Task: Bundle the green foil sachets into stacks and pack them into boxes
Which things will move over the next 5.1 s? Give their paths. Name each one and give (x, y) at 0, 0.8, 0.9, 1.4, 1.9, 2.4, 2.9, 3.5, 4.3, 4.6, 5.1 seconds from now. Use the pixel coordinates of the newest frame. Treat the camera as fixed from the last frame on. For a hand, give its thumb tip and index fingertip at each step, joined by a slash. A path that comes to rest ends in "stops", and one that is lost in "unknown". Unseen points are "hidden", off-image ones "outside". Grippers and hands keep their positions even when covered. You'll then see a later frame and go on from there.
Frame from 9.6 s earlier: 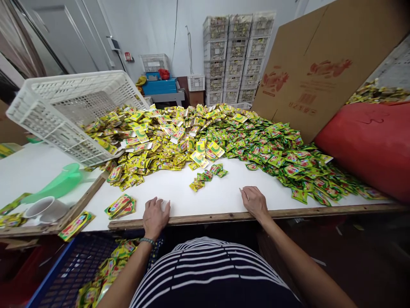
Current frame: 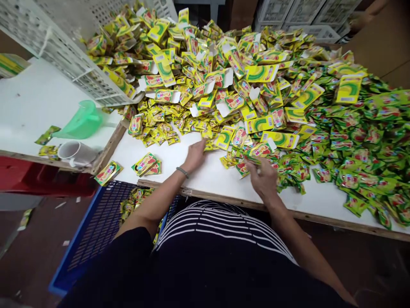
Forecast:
yellow-green printed carton: (243, 167) (219, 162) (223, 167) (230, 174) (238, 175) (236, 176) (252, 166) (246, 172) (241, 176) (231, 176) (226, 177)
stack of green foil sachets: hidden (242, 165) (241, 169) (240, 173) (249, 179) (248, 181) (265, 181) (264, 178) (276, 172) (255, 166) (238, 162)
left hand: (203, 153)/(207, 141) (227, 166)/(220, 161) (228, 170)/(221, 168) (231, 172)/(228, 177) (243, 185)/(238, 179) (238, 183)/(235, 176) (252, 164)/(247, 153) (239, 163)/(258, 154) (242, 179)/(237, 173) (235, 176)/(226, 172) (231, 184)/(228, 175)
right hand: (245, 163)/(247, 160) (238, 166)/(238, 161) (237, 170)/(238, 163) (232, 174)/(234, 166) (243, 178)/(242, 176) (244, 181)/(245, 175) (260, 179)/(263, 179) (263, 175)/(266, 173) (270, 172)/(273, 167) (249, 167)/(250, 163) (232, 163)/(234, 159)

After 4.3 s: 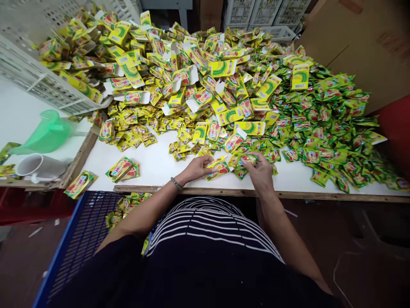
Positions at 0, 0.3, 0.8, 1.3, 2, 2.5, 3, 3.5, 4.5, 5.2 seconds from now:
yellow-green printed carton: (218, 168) (206, 169) (201, 171) (193, 176) (187, 180) (188, 180) (187, 180) (187, 180) (137, 175) (137, 175)
yellow-green printed carton: (234, 141) (234, 141) (234, 141) (234, 141) (234, 141) (234, 141) (234, 141) (234, 141) (211, 157) (183, 169)
stack of green foil sachets: (247, 159) (228, 157) (212, 155) (200, 162) hidden hidden hidden hidden hidden hidden
left hand: (218, 171)/(214, 166) (209, 168)/(202, 166) (206, 176)/(205, 169) (204, 176)/(204, 169) (192, 176)/(192, 169) (189, 176)/(187, 169) (190, 176)/(183, 168) (189, 176)/(188, 164) (202, 173)/(195, 156) (184, 166)/(180, 164)
right hand: (241, 160)/(245, 155) (223, 158)/(224, 155) (207, 156)/(209, 152) (200, 161)/(199, 158) (191, 168)/(188, 169) (193, 170)/(193, 169) (189, 169)/(191, 169) (193, 173)/(190, 169) (215, 154)/(217, 146) (213, 161)/(204, 149)

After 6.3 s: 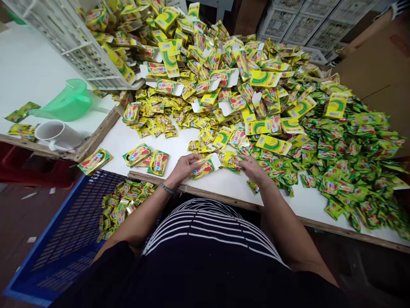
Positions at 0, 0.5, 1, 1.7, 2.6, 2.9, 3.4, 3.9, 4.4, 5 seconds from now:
yellow-green printed carton: (203, 168) (205, 169) (205, 170) (206, 169) (207, 171) (204, 173) (207, 172) (210, 181) stops
stack of green foil sachets: (240, 157) (231, 164) (234, 159) (238, 152) (231, 155) (223, 160) (219, 159) (214, 167) hidden hidden
bunch of small yellow sachets: (227, 159) (222, 164) (219, 163) (222, 162) (218, 163) hidden hidden hidden hidden hidden
left hand: (206, 163)/(203, 161) (211, 165)/(208, 163) (210, 164)/(207, 163) (209, 165)/(206, 161) (212, 166)/(210, 162) (210, 167)/(209, 163) (216, 170)/(214, 162) (220, 175)/(211, 174) (214, 177)/(209, 171) (213, 176)/(209, 171)
right hand: (234, 161)/(231, 158) (227, 166)/(230, 169) unknown

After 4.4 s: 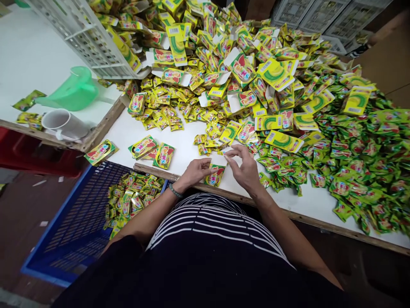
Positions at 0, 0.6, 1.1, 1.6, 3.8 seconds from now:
yellow-green printed carton: (215, 175) (215, 176) (217, 176) (215, 176) (177, 148)
left hand: (220, 173)/(214, 167) (218, 171)/(214, 166) (219, 174)/(209, 162) (219, 172)/(212, 161) (237, 176)/(236, 173)
right hand: (224, 161)/(224, 152) (221, 165)/(220, 159) (217, 163)/(216, 163) (220, 170)/(218, 163) unknown

